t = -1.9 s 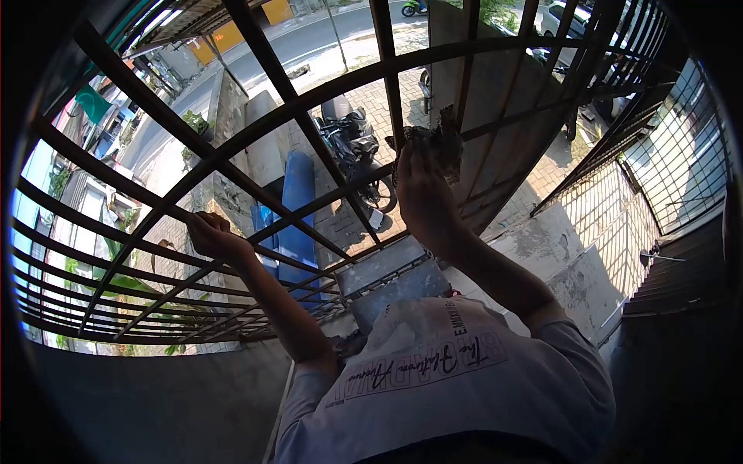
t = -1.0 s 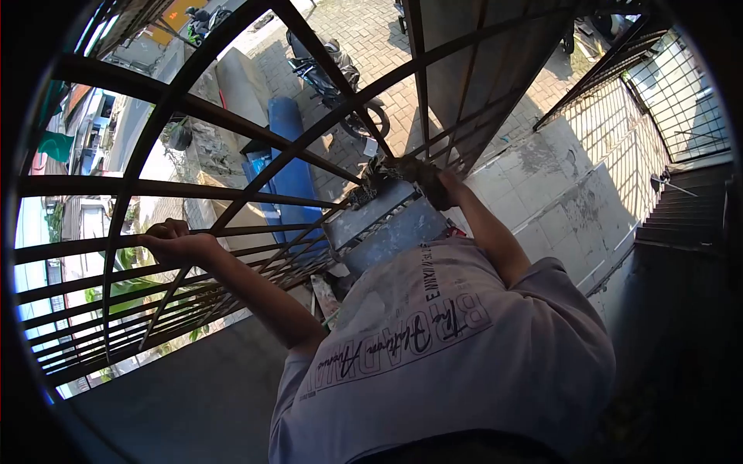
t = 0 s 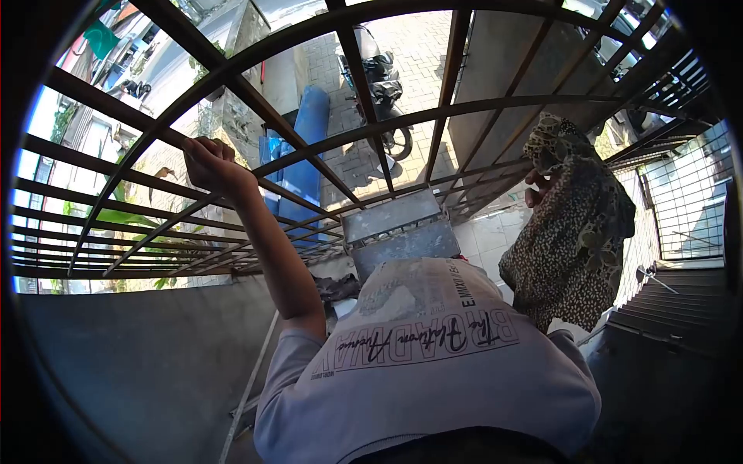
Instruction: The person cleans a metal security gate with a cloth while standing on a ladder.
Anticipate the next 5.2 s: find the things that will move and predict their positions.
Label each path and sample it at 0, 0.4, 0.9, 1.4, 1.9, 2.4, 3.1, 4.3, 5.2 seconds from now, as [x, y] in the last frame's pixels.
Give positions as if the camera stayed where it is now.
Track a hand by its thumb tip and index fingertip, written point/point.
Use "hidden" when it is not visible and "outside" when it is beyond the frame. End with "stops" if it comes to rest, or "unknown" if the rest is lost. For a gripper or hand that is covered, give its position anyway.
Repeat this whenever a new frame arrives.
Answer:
dark patterned cloth: [571, 226] [381, 158] [349, 156] [514, 143] [304, 161] [359, 96] [370, 59] [519, 17] [642, 67]
right hand: [529, 167]/[539, 141] [385, 158]/[394, 122] [348, 177]/[355, 146] [514, 152]/[523, 130] [320, 177]/[305, 153] [370, 102]/[377, 78] [369, 86]/[373, 54] [516, 29]/[545, 14] [637, 64]/[649, 54]

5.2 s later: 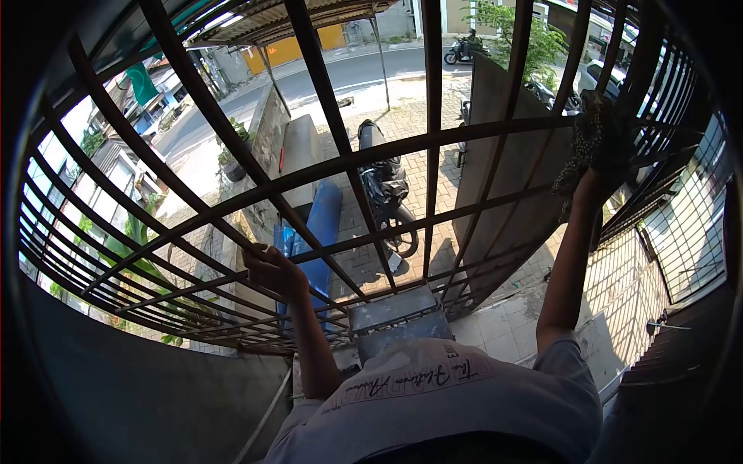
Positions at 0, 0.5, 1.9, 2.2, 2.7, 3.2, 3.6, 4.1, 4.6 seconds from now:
dark patterned cloth: [597, 139] [381, 161] [510, 147] [507, 140] [494, 139] [493, 140] [493, 158] [492, 142] [486, 150]
right hand: [591, 139]/[603, 123] [391, 193]/[379, 165] [503, 146]/[507, 116] [500, 138]/[500, 110] [516, 124]/[510, 98] [524, 125]/[518, 103] [519, 121]/[501, 93] [496, 134]/[485, 106] [485, 144]/[488, 122]

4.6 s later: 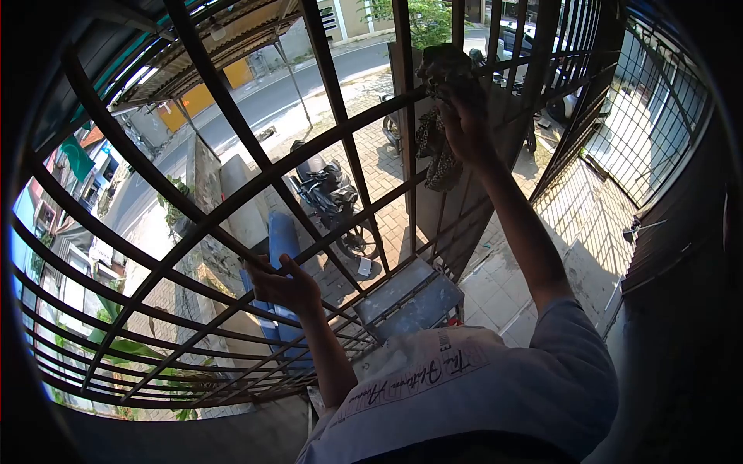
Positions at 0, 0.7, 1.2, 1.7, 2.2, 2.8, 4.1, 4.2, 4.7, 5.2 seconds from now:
dark patterned cloth: [446, 102] [421, 140] [451, 119] [393, 81] [408, 100] [401, 142] [390, 138] [391, 136] [364, 140] [381, 146]
right hand: [443, 99]/[442, 79] [437, 131]/[433, 98] [499, 76]/[496, 65] [399, 97]/[381, 80] [376, 74]/[366, 61] [365, 134]/[362, 114] [419, 127]/[395, 96] [422, 124]/[402, 93] [364, 114]/[356, 96] [369, 119]/[371, 87]

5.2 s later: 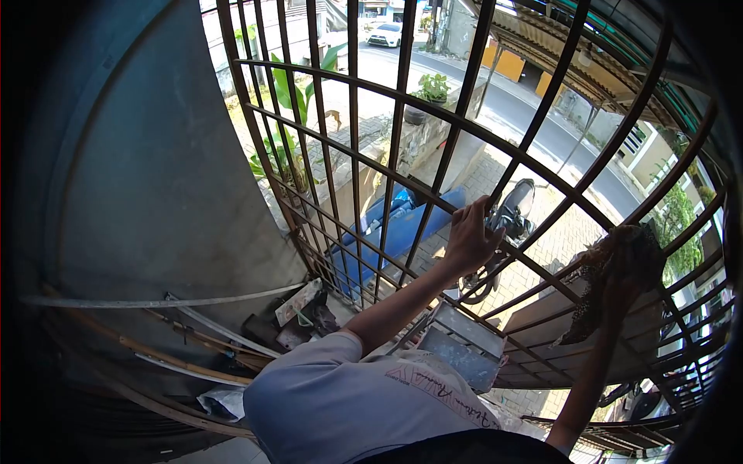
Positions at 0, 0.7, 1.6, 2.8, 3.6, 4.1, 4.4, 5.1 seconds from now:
left hand: [501, 231]/[488, 198] [500, 230]/[488, 196] [500, 226]/[489, 196] [500, 224]/[489, 197] [499, 224]/[488, 197] [503, 222]/[485, 198] [497, 217]/[481, 197] [499, 215]/[486, 201]
right hand: [629, 248]/[648, 238] [629, 239]/[634, 224] [632, 248]/[638, 241] [628, 237]/[635, 230] [630, 246]/[639, 236] [627, 241]/[641, 231] [616, 252]/[636, 236] [617, 253]/[637, 236]

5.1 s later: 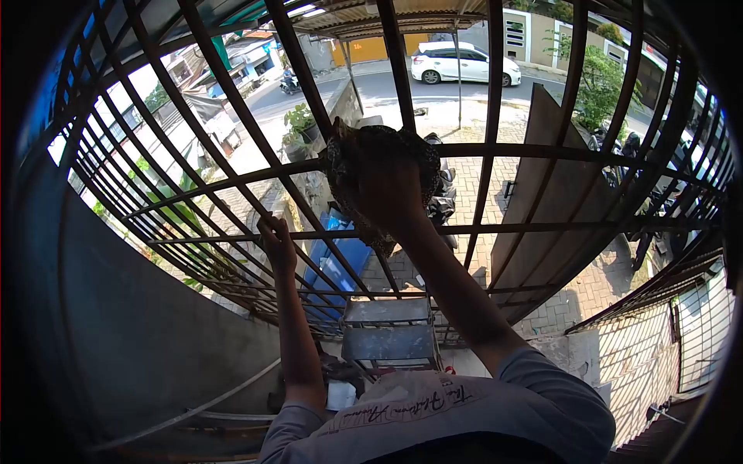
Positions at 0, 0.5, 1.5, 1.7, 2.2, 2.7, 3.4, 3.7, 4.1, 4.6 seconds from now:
dark patterned cloth: [377, 168] [372, 173] [361, 162] [352, 168] [365, 173] [372, 166] [366, 171] [320, 172] [333, 171] [241, 229]
right hand: [348, 174]/[348, 141] [350, 173]/[348, 139] [344, 154]/[356, 132] [348, 157]/[358, 129] [365, 169]/[371, 138] [374, 159]/[383, 131] [358, 181]/[377, 153] [300, 204]/[300, 179] [312, 192]/[313, 167] [244, 260]/[233, 230]

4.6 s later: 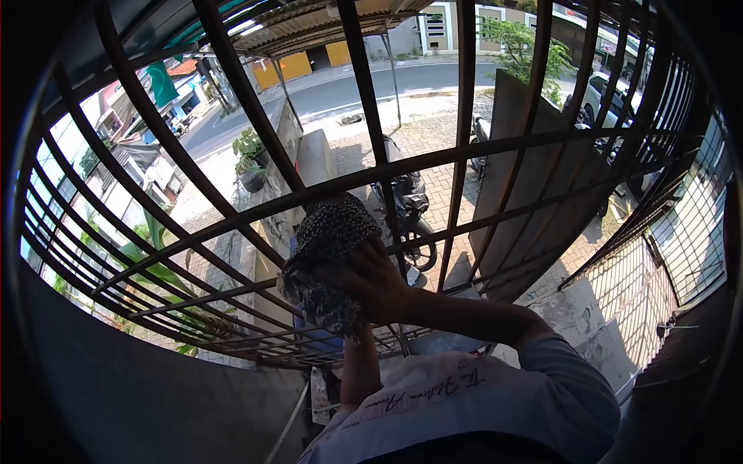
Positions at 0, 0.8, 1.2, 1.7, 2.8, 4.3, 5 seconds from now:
dark patterned cloth: [331, 261] [242, 241] [176, 268] [228, 258] [417, 289] [286, 252] [285, 253]
left hand: [354, 249]/[325, 244] [337, 253]/[334, 242] [370, 258]/[354, 246] [362, 249]/[343, 238] [376, 277]/[335, 272] [269, 237]/[248, 242] [257, 248]/[251, 244]
right hand: [341, 302]/[326, 264] [236, 266]/[211, 252] [175, 276]/[159, 268] [261, 250]/[230, 234] [439, 283]/[427, 271] [500, 254]/[488, 256] [509, 294]/[503, 294]

